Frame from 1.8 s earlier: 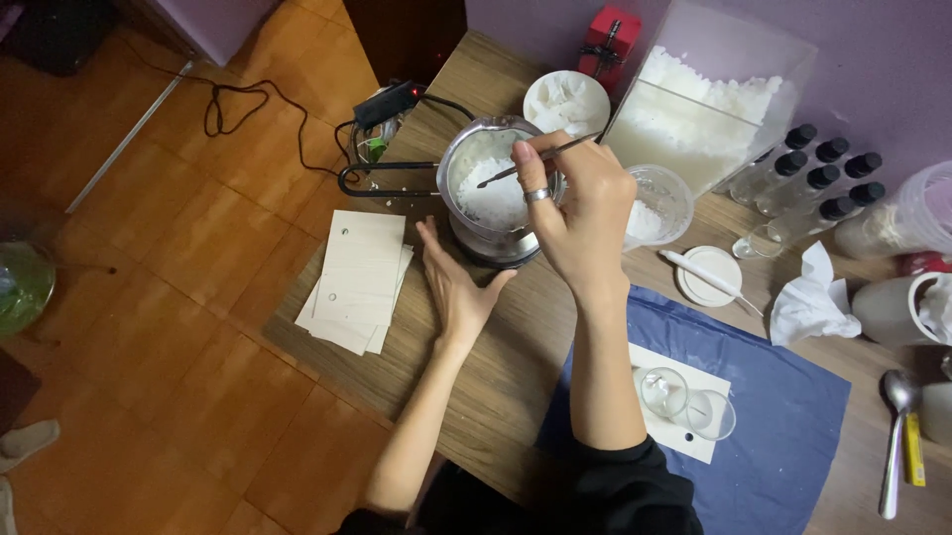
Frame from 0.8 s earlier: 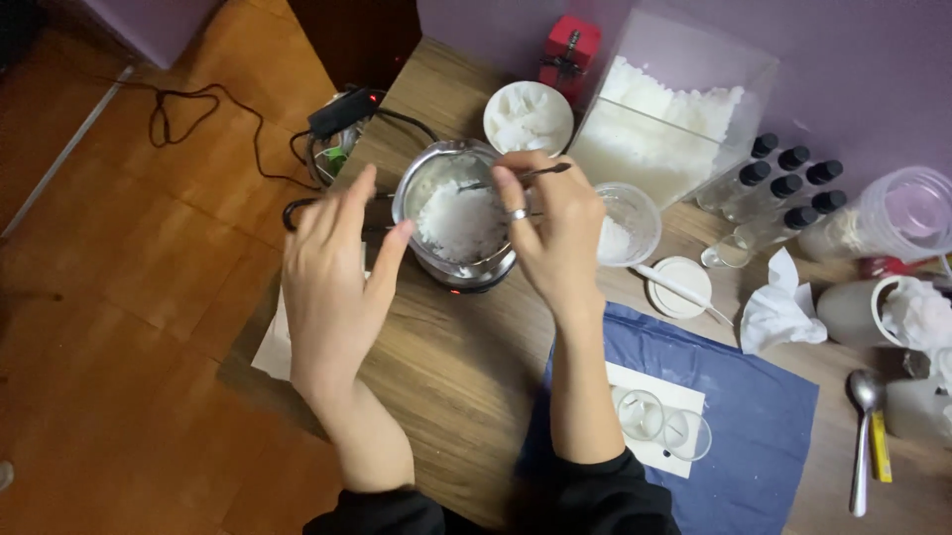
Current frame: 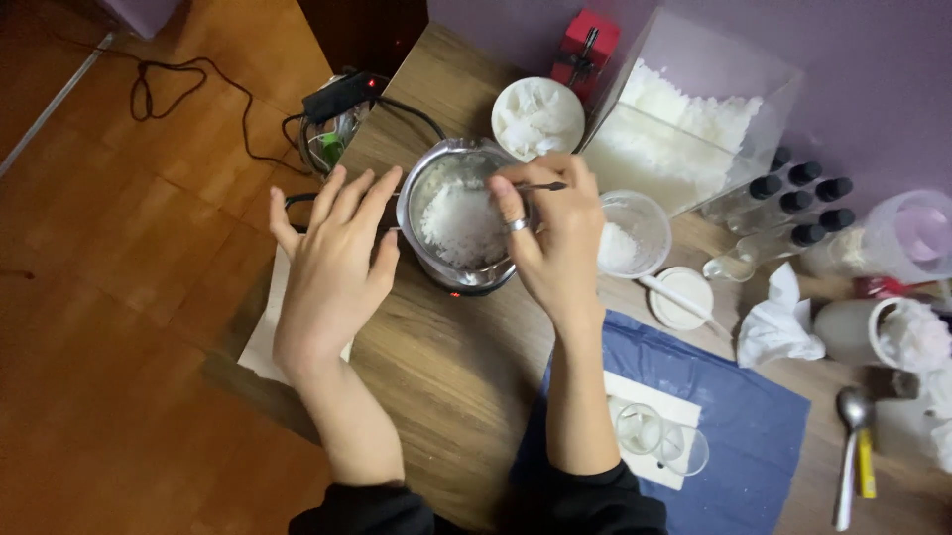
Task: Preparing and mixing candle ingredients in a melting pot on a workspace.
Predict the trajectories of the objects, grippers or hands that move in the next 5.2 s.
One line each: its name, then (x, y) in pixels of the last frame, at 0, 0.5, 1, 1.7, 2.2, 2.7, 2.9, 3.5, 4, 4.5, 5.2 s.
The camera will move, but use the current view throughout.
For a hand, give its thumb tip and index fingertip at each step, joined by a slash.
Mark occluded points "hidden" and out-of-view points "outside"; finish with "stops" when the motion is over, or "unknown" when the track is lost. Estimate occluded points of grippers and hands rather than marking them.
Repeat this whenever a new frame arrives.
left hand: (386, 235)/(396, 174) (388, 245)/(401, 185) stops
right hand: (498, 183)/(498, 190) (517, 169)/(517, 174) (503, 169)/(511, 178) (492, 188)/(495, 199) (489, 176)/(497, 185) (487, 174)/(491, 194) (488, 173)/(491, 193) (485, 181)/(488, 200) (486, 181)/(489, 204) (493, 178)/(494, 209) (503, 174)/(501, 196)

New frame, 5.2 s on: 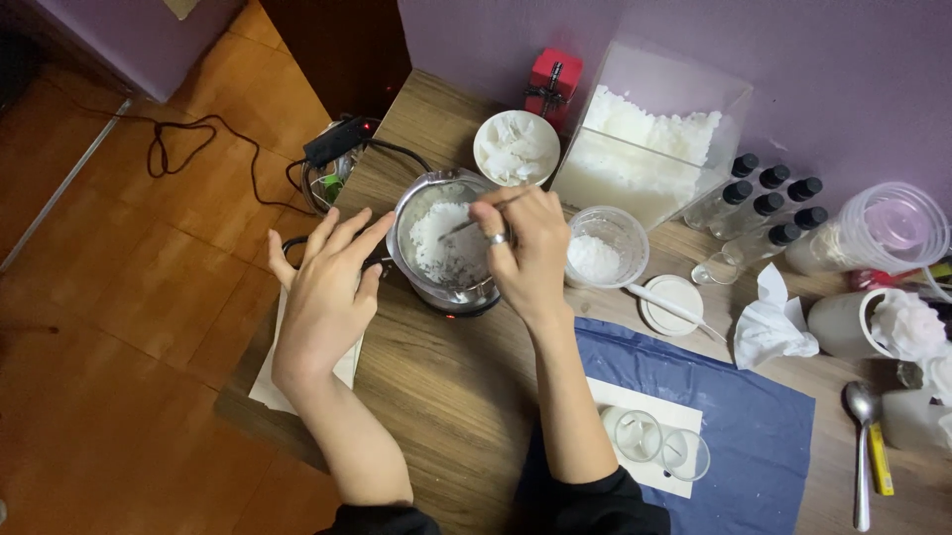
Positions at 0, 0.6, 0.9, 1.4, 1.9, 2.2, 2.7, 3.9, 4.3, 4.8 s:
thin metal stirring rod: (486, 213) (496, 207) (484, 218) (493, 201) (487, 203) (480, 212) (474, 212) (458, 222) (475, 217) (473, 215)
right hand: (475, 200)/(477, 220) (485, 192)/(484, 213) (484, 196)/(484, 223) (483, 187)/(484, 206) (477, 192)/(478, 214) (468, 201)/(466, 220) (465, 204)/(464, 219) (451, 214)/(451, 233) (469, 209)/(466, 223) (458, 209)/(459, 226)

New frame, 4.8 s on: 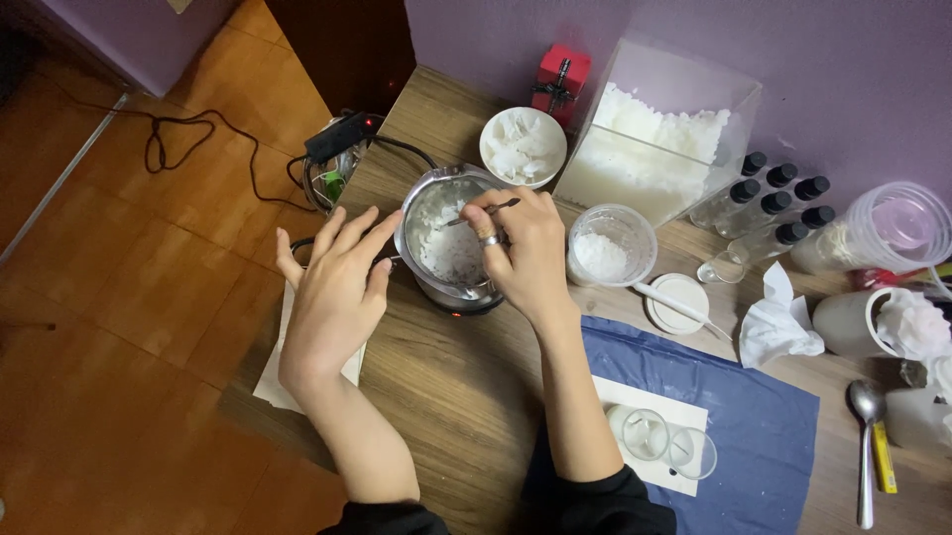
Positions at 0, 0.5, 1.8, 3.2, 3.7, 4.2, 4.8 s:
thin metal stirring rod: (482, 213) (478, 225) (502, 204) (520, 203) (508, 222) (514, 210) (498, 223)
right hand: (467, 207)/(467, 224) (463, 214)/(471, 222) (498, 190)/(500, 210) (506, 193)/(508, 214) (493, 203)/(499, 222) (498, 203)/(500, 229) (475, 218)/(483, 233)

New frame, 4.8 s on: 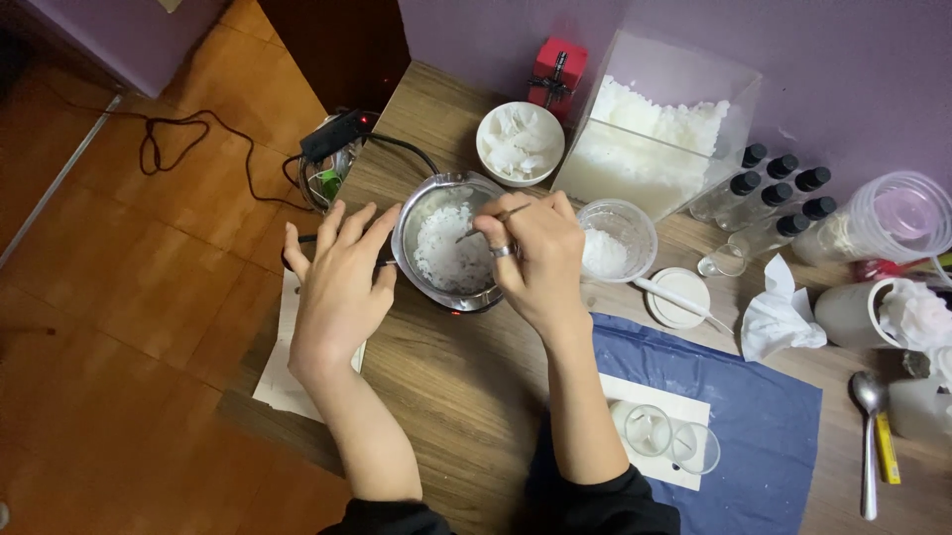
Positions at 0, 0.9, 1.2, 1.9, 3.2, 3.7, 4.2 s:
thin metal stirring rod: (495, 220) (501, 219) (493, 233) (531, 198) (510, 208) (520, 210) (502, 203)
right hand: (471, 216)/(481, 231) (486, 213)/(495, 228) (478, 226)/(488, 242) (515, 194)/(512, 214) (492, 207)/(499, 220) (499, 208)/(502, 220) (482, 205)/(490, 220)

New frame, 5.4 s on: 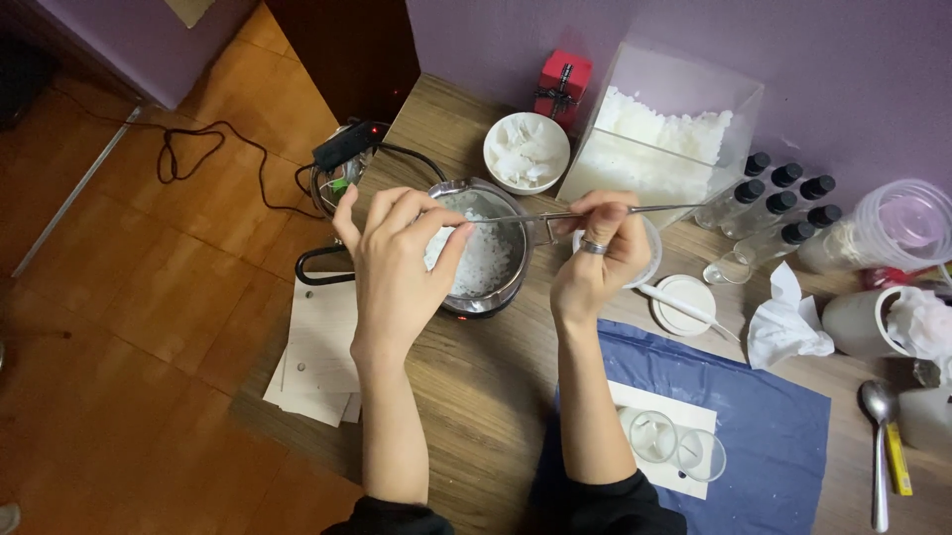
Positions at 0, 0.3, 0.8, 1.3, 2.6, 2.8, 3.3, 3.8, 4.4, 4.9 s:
thin metal stirring rod: (580, 214) (585, 214) (585, 217) (577, 196) (576, 212) (580, 224) (557, 272) (592, 253) (621, 237) (632, 244)
left hand: (471, 230)/(463, 229) (457, 227)/(455, 225) (469, 226)/(466, 224) (449, 225)/(449, 226) (463, 234)/(459, 216) (464, 232)/(458, 227) (447, 204)/(448, 211) (467, 220)/(467, 231) (456, 213)/(471, 201) (644, 358)/(648, 370)
right hand: (624, 204)/(572, 213) (661, 209)/(604, 209) (645, 210)/(591, 214) (580, 184)/(552, 199) (621, 195)/(572, 212) (642, 214)/(586, 223) (620, 315)/(571, 290) (730, 270)/(723, 263) (646, 296)/(635, 274) (694, 306)/(673, 285)

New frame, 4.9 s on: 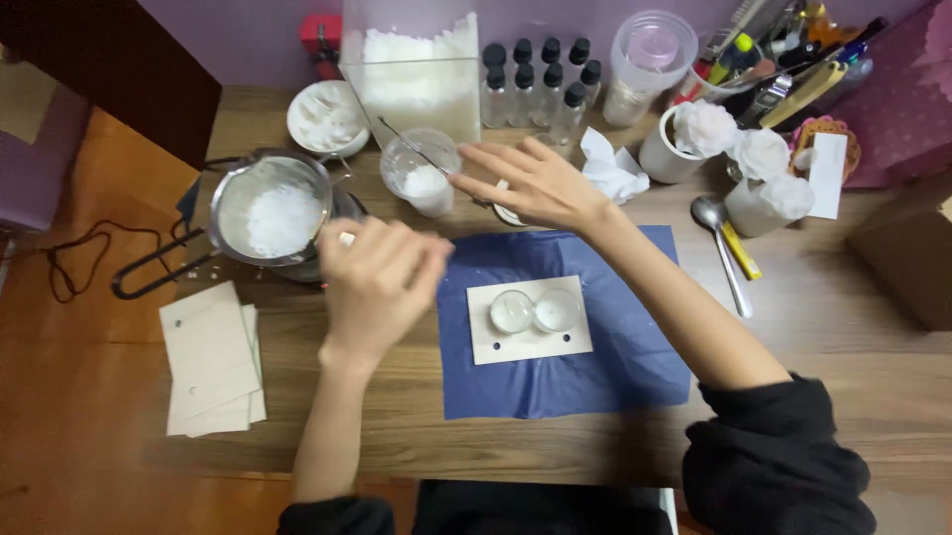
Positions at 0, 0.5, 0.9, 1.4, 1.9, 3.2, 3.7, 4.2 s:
left hand: (436, 244)/(439, 251) (497, 249)/(513, 243) (538, 358)/(522, 277) (531, 323)/(515, 288) (527, 329)/(520, 284) (528, 326)/(514, 305) stops
right hand: (486, 188)/(460, 178) (560, 305)/(552, 285) (545, 345)/(562, 278) (548, 331)/(560, 274) (549, 331)/(553, 283) stops

